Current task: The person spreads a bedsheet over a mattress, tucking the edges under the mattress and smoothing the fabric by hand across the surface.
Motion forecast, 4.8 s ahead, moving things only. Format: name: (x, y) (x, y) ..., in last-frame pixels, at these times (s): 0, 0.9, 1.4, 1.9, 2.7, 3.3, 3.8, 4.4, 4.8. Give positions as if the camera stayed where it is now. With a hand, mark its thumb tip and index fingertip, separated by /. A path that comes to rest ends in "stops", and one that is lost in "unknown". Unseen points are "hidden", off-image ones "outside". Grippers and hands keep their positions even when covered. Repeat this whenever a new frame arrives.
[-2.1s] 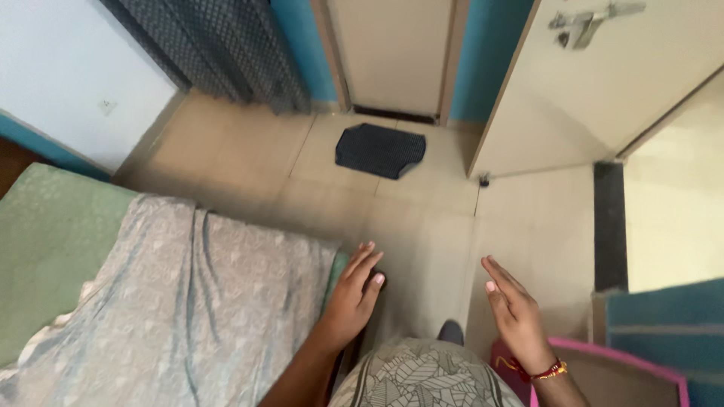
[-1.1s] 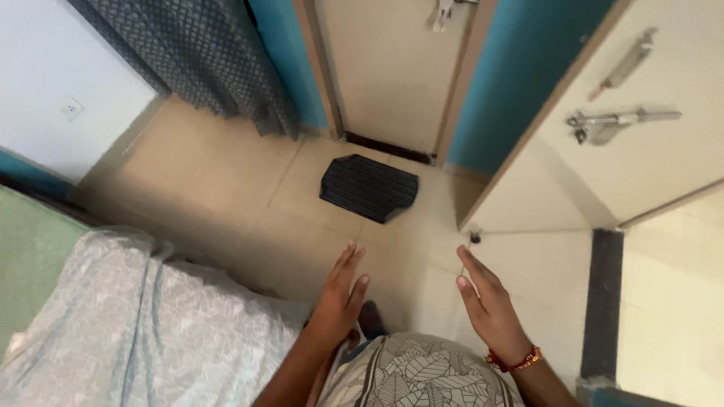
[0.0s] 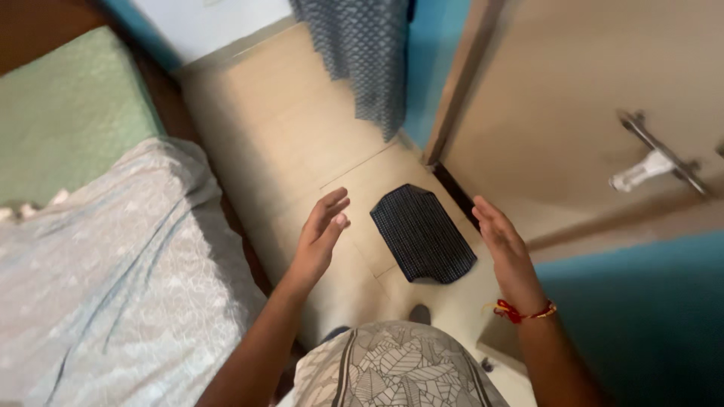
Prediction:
grey floral bedsheet: (113, 294) (113, 294) (113, 294) (113, 294) (113, 294) (156, 272) (156, 270) (164, 271) (179, 268)
left hand: (342, 216)/(343, 193) (205, 189)/(205, 180) (166, 220)/(165, 219) (189, 244)/(185, 250) (172, 297)/(165, 306) (205, 318)/(197, 325) (211, 318)/(206, 319) (220, 318)/(215, 320) (261, 288)/(266, 288)
right hand: (488, 223)/(482, 202) (331, 103)/(326, 106) (266, 95)/(264, 103) (187, 63)/(186, 73) (124, 189)/(114, 191) (165, 204)/(147, 207) (152, 191)/(152, 195) (164, 190)/(159, 189) (199, 166)/(203, 163)

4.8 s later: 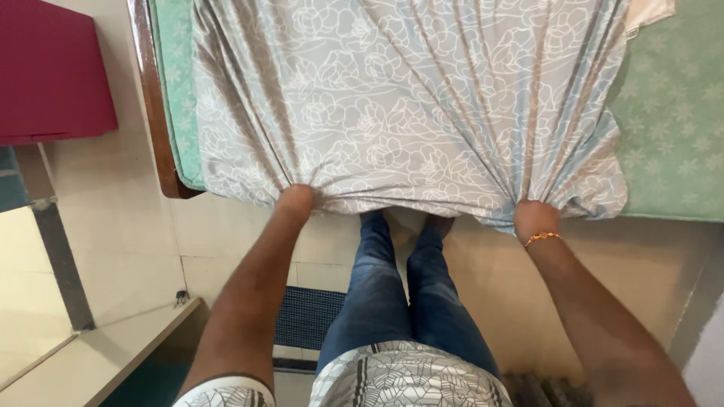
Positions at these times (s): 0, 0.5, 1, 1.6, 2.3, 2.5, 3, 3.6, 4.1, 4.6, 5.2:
grey floral bedsheet: (407, 90) (407, 92) (397, 109) (409, 101) (415, 55) (426, 45) (435, 27) outside (551, 43) outside hidden
left hand: (305, 197)/(306, 198) (271, 167)/(256, 152) (199, 145)/(186, 138) (211, 201)/(193, 201) (403, 218)/(396, 199) (459, 250)/(456, 229) (613, 315)/(590, 272) (610, 323)/(607, 310) (697, 382)/(697, 365) outside outside
right hand: (524, 208)/(527, 211) (559, 184)/(563, 186) (600, 161)/(621, 159) (640, 184)/(654, 195) (631, 201)/(649, 203) (629, 213)/(640, 215) (594, 249)/(587, 244) (601, 285)/(599, 269) (695, 323)/(681, 309) outside outside

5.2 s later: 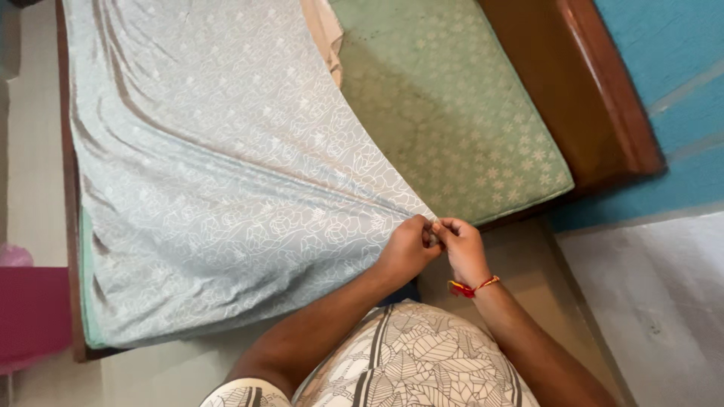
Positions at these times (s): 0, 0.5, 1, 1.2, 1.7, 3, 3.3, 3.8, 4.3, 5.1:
grey floral bedsheet: (221, 158) (296, 153) (384, 140) (416, 121) (431, 148) (428, 174) (412, 169) (272, 158) stops
left hand: (440, 241)/(430, 234) (539, 225)/(533, 216) (607, 206)/(603, 192) (617, 195)/(613, 184) (603, 181)/(595, 173) (569, 194)/(569, 175) (559, 203)/(559, 197) (514, 234)/(509, 223) (388, 336)/(374, 320) outside
right hand: (436, 225)/(430, 225) (536, 209)/(529, 209) (599, 190)/(594, 192) (613, 180)/(613, 180) (603, 168)/(602, 168) (589, 213)/(590, 192) (583, 211)/(583, 199) (538, 228)/(530, 214) (401, 324)/(387, 307) (270, 398)/(253, 385)

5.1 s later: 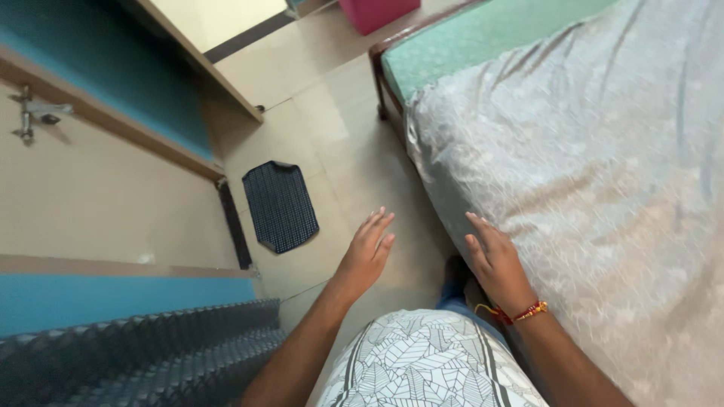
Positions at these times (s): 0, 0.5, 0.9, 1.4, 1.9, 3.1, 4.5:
left hand: (391, 239)/(391, 217) (374, 152)/(360, 133) (330, 125)/(318, 111) (234, 68)/(231, 58) (207, 52)/(209, 50) outside outside
right hand: (469, 240)/(470, 218) (461, 134)/(452, 118) (416, 75)/(409, 62) (325, 28)/(325, 14) (295, 6)/outside outside outside

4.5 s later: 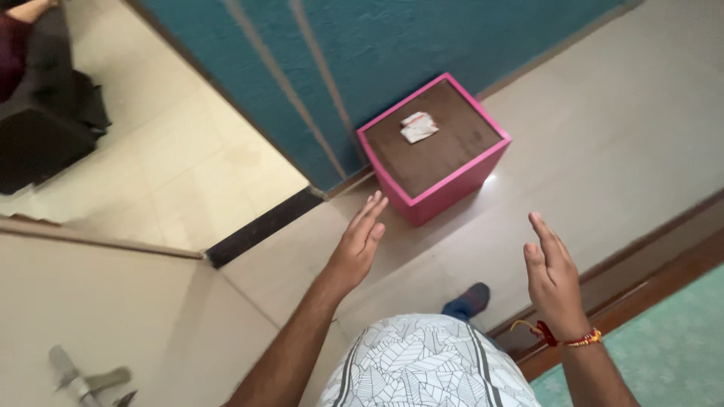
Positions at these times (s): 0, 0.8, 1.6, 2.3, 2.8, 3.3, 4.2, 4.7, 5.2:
left hand: (381, 225)/(384, 201) (617, 118)/(622, 84) outside outside outside outside outside outside outside
right hand: (528, 245)/(533, 217) outside outside outside outside outside outside outside outside

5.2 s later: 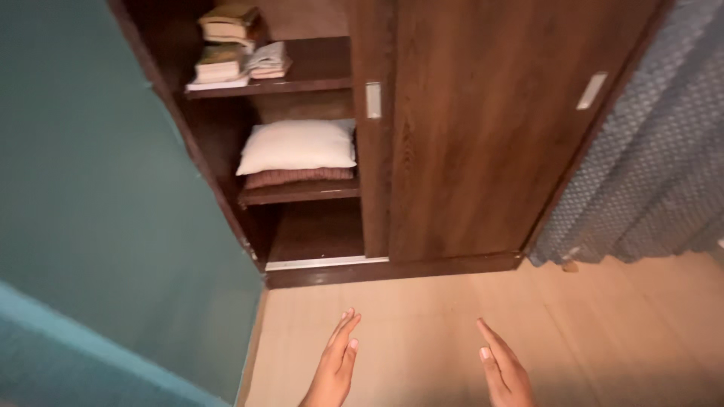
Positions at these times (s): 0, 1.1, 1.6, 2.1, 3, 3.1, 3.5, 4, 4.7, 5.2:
left hand: (354, 343)/(358, 319) (409, 201)/(418, 191) (484, 182)/(492, 173) (550, 180)/(559, 173) (662, 179)/(682, 179) (669, 178)/(691, 177) (707, 194)/outside outside outside outside
right hand: (485, 349)/(482, 325) (502, 257)/(511, 252) (582, 237)/(588, 232) (638, 242)/(651, 235) outside outside outside outside outside outside

